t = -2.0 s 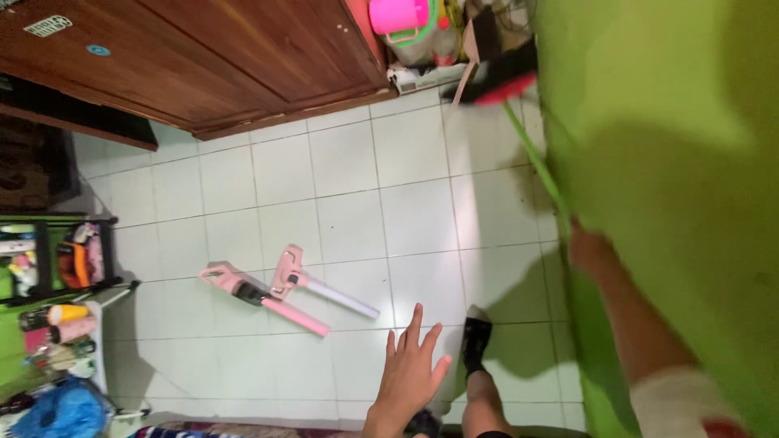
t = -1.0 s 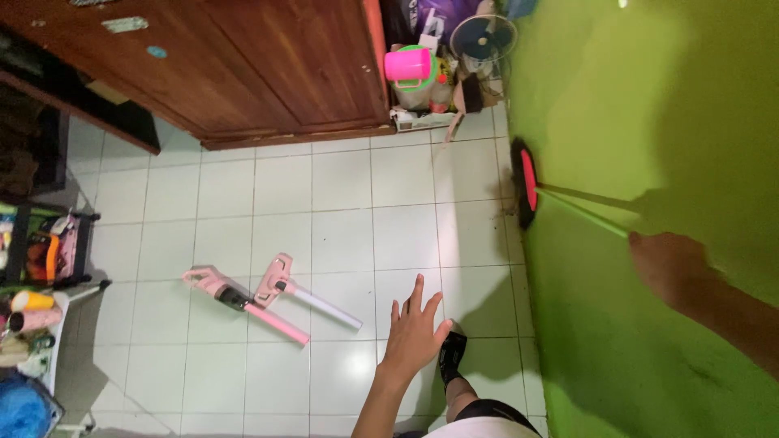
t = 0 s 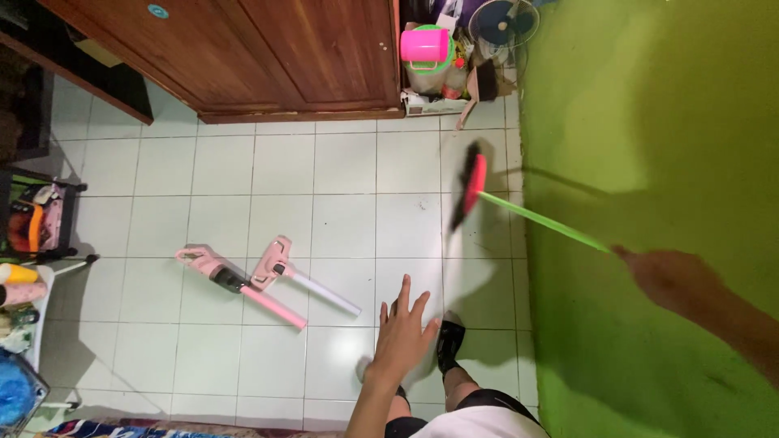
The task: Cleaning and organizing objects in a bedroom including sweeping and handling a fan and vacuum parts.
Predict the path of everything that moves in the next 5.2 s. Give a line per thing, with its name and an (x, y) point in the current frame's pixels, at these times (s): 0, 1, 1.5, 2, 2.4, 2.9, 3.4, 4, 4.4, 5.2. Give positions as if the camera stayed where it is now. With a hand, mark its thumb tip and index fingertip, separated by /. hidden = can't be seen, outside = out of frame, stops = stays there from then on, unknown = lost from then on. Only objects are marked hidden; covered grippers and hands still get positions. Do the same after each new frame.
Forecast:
broom with green handle and red head: (509, 207) (394, 228) (504, 274) (372, 203) (378, 194) (533, 256) (376, 264) (380, 265) outside (362, 333)
left hand: (436, 323)/(424, 294) (328, 283)/(329, 245) (329, 311)/(327, 274) (357, 330)/(347, 294) (379, 327)/(366, 291) (357, 299)/(345, 265) (302, 289)/(303, 254) (314, 325)/(330, 293) (355, 396)/(384, 373) outside
right hand: (629, 268)/(617, 249) (465, 311)/(463, 293) (570, 341)/(584, 377) (430, 248)/(431, 241) (474, 260)/(463, 239) (637, 349)/(632, 341) (445, 354)/(434, 332) (412, 430)/(418, 391) outside (383, 435)/(387, 434)

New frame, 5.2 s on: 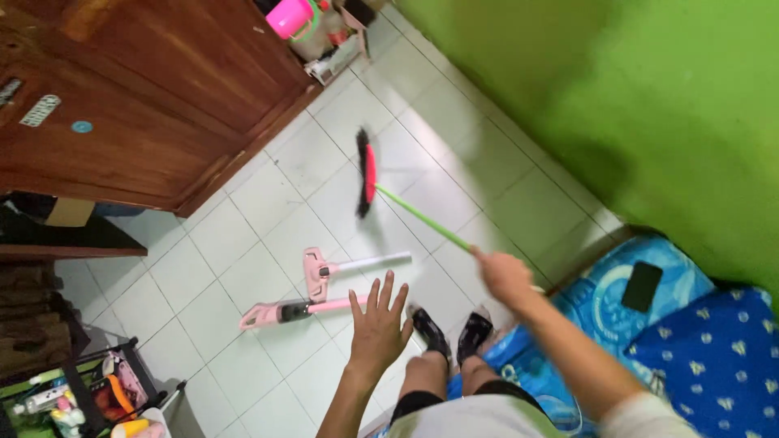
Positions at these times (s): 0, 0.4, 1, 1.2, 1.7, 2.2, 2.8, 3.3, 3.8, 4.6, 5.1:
broom with green handle and red head: (404, 204) (554, 188) (364, 195) (299, 192) (270, 142) (347, 73) (220, 129) (333, 53) (241, 119) (417, 26) outside
left hand: (411, 322)/(405, 283) (404, 289)/(398, 255) (322, 246)/(309, 218) (298, 252)/(282, 226) (304, 198)/(282, 184) (286, 151)/(265, 138) (224, 144)/(205, 130) (236, 131)/(222, 113) (242, 131)/(227, 116) (345, 40)/(329, 20) (370, 21)/outside
right hand: (480, 258)/(485, 262) (671, 277)/(662, 247) (442, 214)/(433, 205) (369, 203)/(361, 194) (364, 125)/(351, 124) (423, 39)/(412, 41) (291, 100)/(285, 100) (395, 23)/(390, 22) (290, 102)/(305, 105) (530, 27)/(517, 22) (475, 27)/(469, 20)

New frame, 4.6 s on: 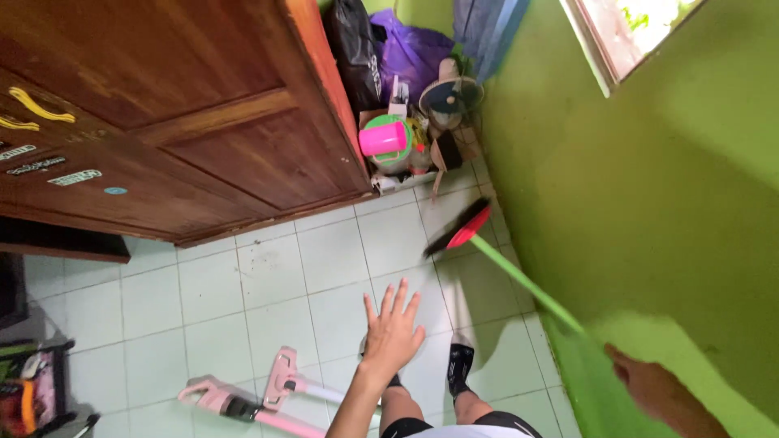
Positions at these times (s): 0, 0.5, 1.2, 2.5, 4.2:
broom with green handle and red head: (499, 259) (502, 202) (516, 273) outside (418, 337)
left hand: (421, 331)/(415, 294) (457, 328)/(455, 291) (491, 282)/(506, 253) outside (565, 429)/outside
right hand: (613, 364)/(602, 342) (556, 292)/(553, 275) outside/(561, 410) outside (393, 231)/(390, 249)

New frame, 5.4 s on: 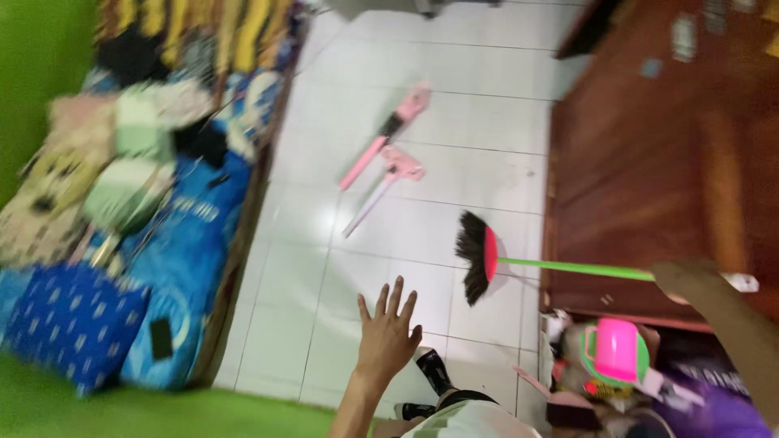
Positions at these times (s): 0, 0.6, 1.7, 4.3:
broom with green handle and red head: (548, 265) (557, 271) (512, 273) (512, 273)
pink handheld vacuum body: (388, 130) (388, 130) (388, 130) (443, 318)
pink vacuum floor head with white tube: (387, 180) (387, 180) (387, 180) (379, 423)
left hand: (417, 329)/(412, 294) (432, 314)/(433, 280) (305, 208)/(308, 195) (391, 265)/(395, 257)
right hand: (652, 274)/(648, 272) (663, 300)/(649, 273) (372, 207)/(376, 202) (355, 421)/(352, 417)

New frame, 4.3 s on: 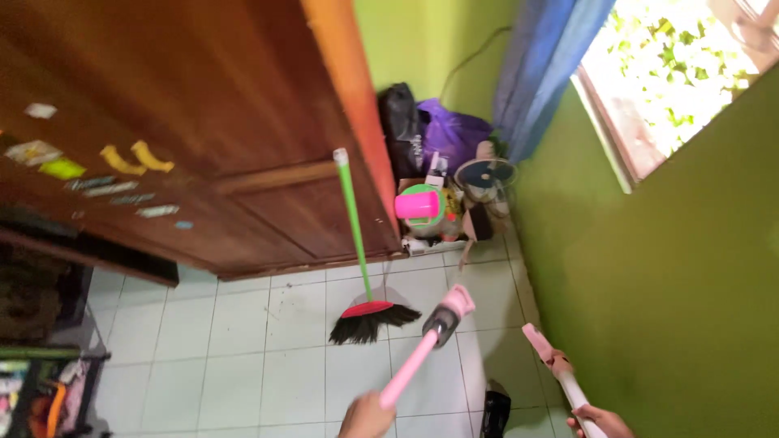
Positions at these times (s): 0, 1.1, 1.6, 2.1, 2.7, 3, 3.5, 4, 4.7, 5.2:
pink handheld vacuum body: (435, 332) (443, 160) (431, 145) (427, 139) (427, 139) (427, 139) (427, 139) (427, 139) hidden hidden
pink vacuum floor head with white tube: (565, 377) hidden hidden (547, 210) (606, 150) (618, 145) (630, 178) (652, 148) (652, 160) (653, 165)
left hand: (388, 410)/(381, 406) (424, 130)/(422, 127) (407, 101)/(411, 94) (519, 148)/(513, 161) (580, 71)/(570, 88) (625, 57)/(616, 62) (669, 103)/(659, 108) (676, 106)/(662, 109) (682, 127)/(680, 128) (708, 147)/(709, 156)

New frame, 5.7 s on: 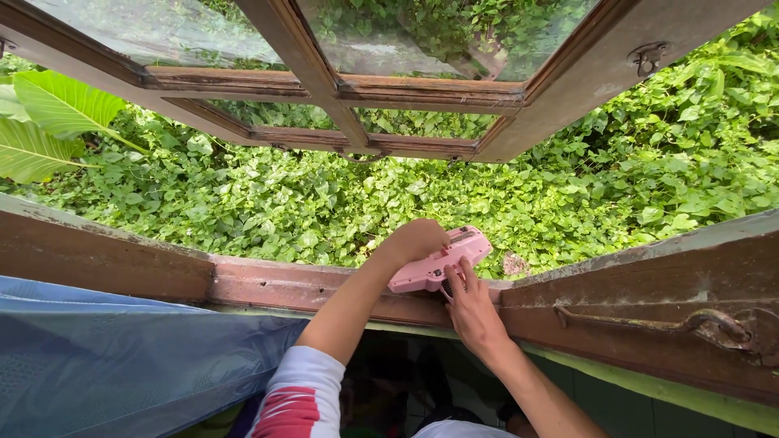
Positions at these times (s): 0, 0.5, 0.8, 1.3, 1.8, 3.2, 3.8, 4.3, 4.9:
left hand: (438, 246)/(441, 247) (451, 250)/(452, 251) (428, 246)/(432, 250) (434, 252)/(440, 253) (449, 249)/(461, 243) (413, 251)/(418, 248) (384, 230)/(388, 223) (403, 249)/(400, 247) (388, 245)/(385, 244)
right hand: (451, 307)/(449, 266) (450, 308)/(452, 267) (448, 308)/(450, 268) (455, 302)/(448, 266) (455, 297)/(446, 270) (451, 290)/(452, 266) (458, 298)/(455, 269) (454, 296)/(450, 264) (447, 310)/(441, 269)

